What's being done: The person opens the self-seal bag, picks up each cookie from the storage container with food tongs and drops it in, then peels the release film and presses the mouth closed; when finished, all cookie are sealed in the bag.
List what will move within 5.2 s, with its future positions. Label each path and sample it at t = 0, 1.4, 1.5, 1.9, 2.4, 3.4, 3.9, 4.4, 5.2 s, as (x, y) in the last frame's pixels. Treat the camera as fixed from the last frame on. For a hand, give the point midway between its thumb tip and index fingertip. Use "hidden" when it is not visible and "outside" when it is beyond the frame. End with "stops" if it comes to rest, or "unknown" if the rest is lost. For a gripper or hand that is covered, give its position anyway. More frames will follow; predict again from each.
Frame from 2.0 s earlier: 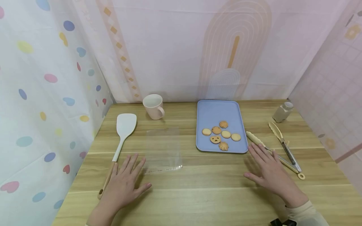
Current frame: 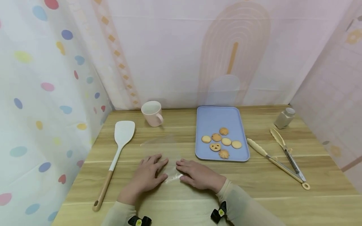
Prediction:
clear self-seal bag: (161, 156) (163, 158) (163, 159) (165, 158) (168, 159) (173, 166) (173, 168) stops
left hand: (160, 166) (163, 171) (163, 169) (164, 161) (171, 161) (173, 161) (174, 163) (176, 163) (170, 160)
right hand: (170, 171) (173, 167) (174, 165) (176, 158) (176, 160) (179, 161) (176, 164) stops

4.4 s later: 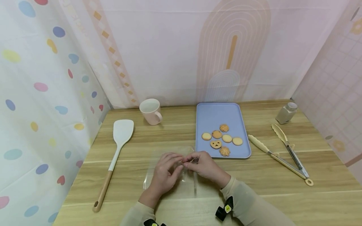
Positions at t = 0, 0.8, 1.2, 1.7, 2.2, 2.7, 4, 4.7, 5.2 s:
food tongs: (285, 155) (285, 155) (285, 155) (285, 155) (285, 155) (285, 155) (279, 151) (275, 143) (249, 137)
left hand: (176, 162) (170, 159) stops
right hand: (175, 163) (178, 162) (178, 160) (179, 158) (179, 158) (203, 160) (274, 154) (272, 146) (246, 141)

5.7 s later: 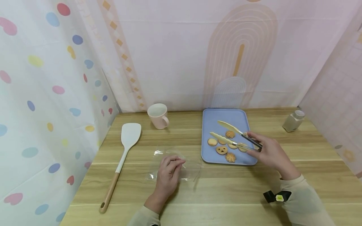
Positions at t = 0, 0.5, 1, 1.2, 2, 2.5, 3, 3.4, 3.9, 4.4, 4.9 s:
food tongs: (240, 139) (240, 141) (237, 146) (235, 149) (234, 147) (232, 148) (232, 150) (233, 150) (232, 149) (232, 150) (236, 154)
right hand: (238, 142) (237, 142) (234, 147) (232, 148) (230, 147) (228, 148) (229, 149) (229, 149) (226, 149) (227, 148) (235, 155)

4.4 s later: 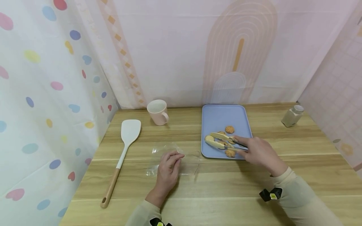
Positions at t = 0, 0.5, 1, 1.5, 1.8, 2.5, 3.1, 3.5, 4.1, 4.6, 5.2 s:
clear self-seal bag: (174, 162) (175, 161) (176, 161) (176, 163) (177, 162) stops
food tongs: (231, 145) (236, 149) (220, 169) (204, 165) (201, 166) (210, 170) (202, 169) (203, 168) (227, 173) (255, 156) (245, 152)
plain round pale cookie: (210, 139) (211, 142) (193, 166) (183, 163) (184, 164) (187, 166) hidden hidden hidden hidden hidden
left hand: (174, 157) (175, 156) (175, 155) (176, 157) (179, 159) (180, 159) (182, 160) (181, 159) stops
right hand: (227, 144) (234, 150) (219, 169) (204, 166) (201, 167) (209, 170) (202, 169) (202, 169) (227, 173) (255, 158) (241, 152)

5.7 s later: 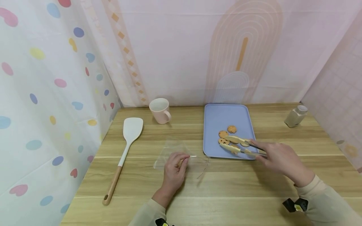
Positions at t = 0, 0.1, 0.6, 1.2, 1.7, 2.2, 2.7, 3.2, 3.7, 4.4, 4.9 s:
food tongs: (245, 147) (244, 146) (243, 145) (248, 142) (250, 143) (247, 155) (236, 171) (215, 172) (216, 173) (214, 172) (208, 167)
smiley face cookie: (223, 142) (223, 141) (223, 140) (225, 136) (226, 136) (218, 145) (205, 163) (190, 164) (190, 165) (191, 167) hidden
right hand: (243, 148) (243, 148) (241, 148) (247, 144) (248, 144) (247, 156) (236, 170) (215, 171) (215, 174) (213, 174) (208, 169)

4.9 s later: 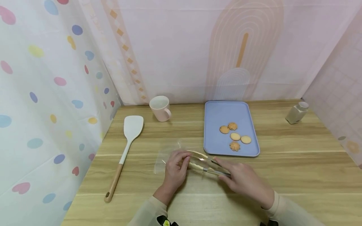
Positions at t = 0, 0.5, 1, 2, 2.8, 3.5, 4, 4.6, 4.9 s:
clear self-seal bag: (181, 160) (179, 161) (185, 163) (184, 161) (183, 160) (186, 159) (192, 159) (197, 159) (195, 159)
food tongs: (208, 165) (199, 163) (213, 169) (213, 170) (200, 163) (202, 164) (208, 162) (212, 161) (214, 164)
right hand: (208, 167) (198, 164) (213, 170) (213, 170) (197, 164) (200, 164) (206, 165) (211, 164) (212, 167)

